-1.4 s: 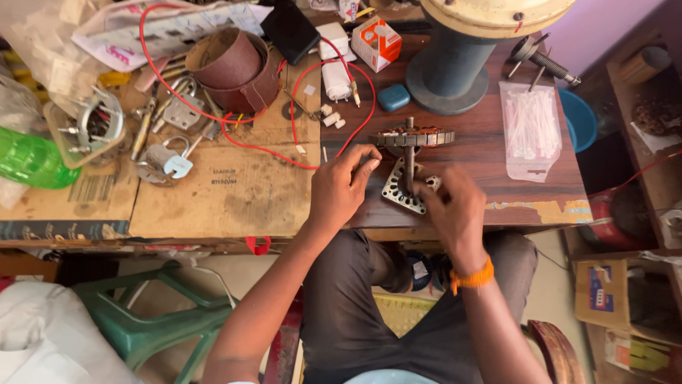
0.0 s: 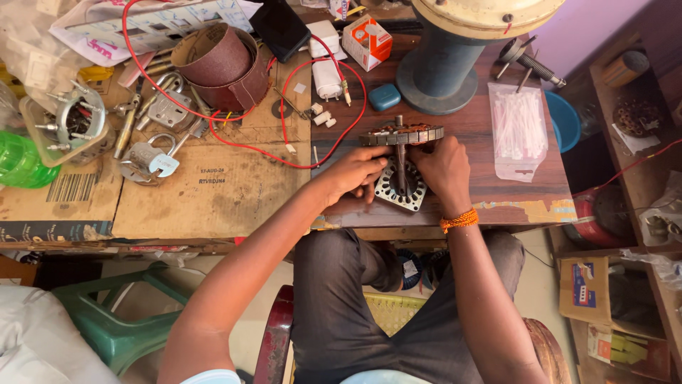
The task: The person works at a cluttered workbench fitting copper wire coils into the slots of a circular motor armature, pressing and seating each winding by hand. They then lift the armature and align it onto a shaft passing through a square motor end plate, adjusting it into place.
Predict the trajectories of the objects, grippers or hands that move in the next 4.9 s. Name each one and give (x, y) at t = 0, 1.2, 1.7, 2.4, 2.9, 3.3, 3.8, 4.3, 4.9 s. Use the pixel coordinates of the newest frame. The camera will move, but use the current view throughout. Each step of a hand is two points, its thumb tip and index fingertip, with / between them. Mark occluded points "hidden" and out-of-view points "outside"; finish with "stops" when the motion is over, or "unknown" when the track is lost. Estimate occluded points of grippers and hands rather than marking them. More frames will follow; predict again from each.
left hand: (388, 162)/(395, 151) (388, 167)/(386, 151) (384, 156)/(396, 153) (387, 163)/(392, 149) (391, 157)/(397, 159) (397, 159)/(400, 148) (395, 149)/(394, 143) (390, 160)/(393, 157) (394, 163)/(394, 155)
right hand: (413, 150)/(427, 152) (418, 157)/(413, 150) (423, 160)/(426, 151) (419, 153)/(432, 151) (411, 150)/(423, 149) (410, 151)/(410, 147) (425, 159)/(412, 149) (436, 155)/(429, 147) (433, 158)/(438, 154)

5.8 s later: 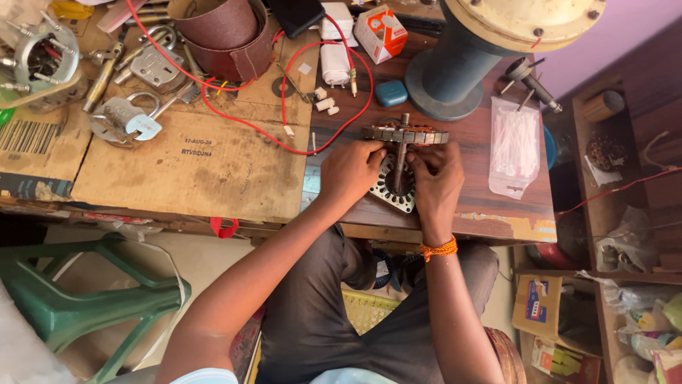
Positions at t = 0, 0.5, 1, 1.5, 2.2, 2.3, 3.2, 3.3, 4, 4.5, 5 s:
left hand: (383, 153)/(379, 152) (383, 156)/(387, 154) (382, 155)/(386, 156) (397, 149)/(399, 161) (378, 146)/(380, 152) (367, 152)/(371, 157) (384, 156)/(393, 146) (382, 158)/(389, 146) (390, 162)/(393, 159) (369, 166)/(369, 163) (356, 168)/(353, 121)
right hand: (412, 153)/(423, 151) (432, 164)/(437, 152) (430, 150)/(434, 149) (417, 150)/(424, 149) (420, 148)/(420, 148) (421, 150)/(419, 148) (417, 150)/(424, 148) (414, 149)/(424, 150) (412, 145)/(419, 153) (416, 147)/(422, 150) (402, 222)/(431, 157)

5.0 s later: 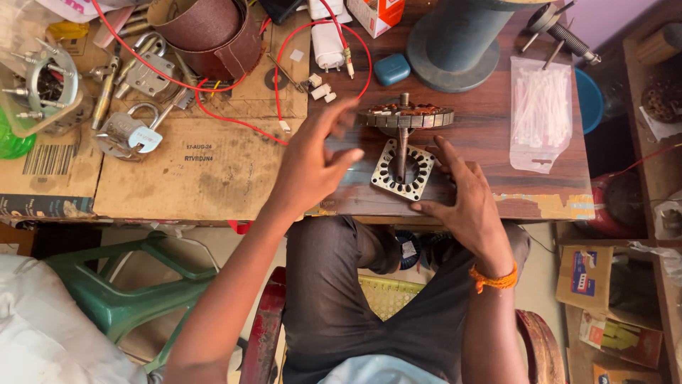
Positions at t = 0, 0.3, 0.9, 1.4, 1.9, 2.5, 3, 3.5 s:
round copper-wound armature on shaft: (406, 116) (409, 119) (407, 124) (403, 123) (408, 126) (403, 138) (405, 139) (411, 134)
left hand: (358, 157)/(350, 107) (386, 149)/(396, 104) (372, 140)/(386, 113) (391, 156)/(391, 108) (414, 146)/(423, 111) (400, 157)/(402, 122) (406, 154)/(402, 126) (417, 151)/(411, 123)
right hand: (416, 208)/(442, 135) (422, 210)/(436, 140) (437, 203)/(428, 141) (402, 166)/(413, 150) (443, 164)/(437, 169) (409, 180)/(412, 174) (456, 170)/(448, 176) (443, 109)/(445, 108)

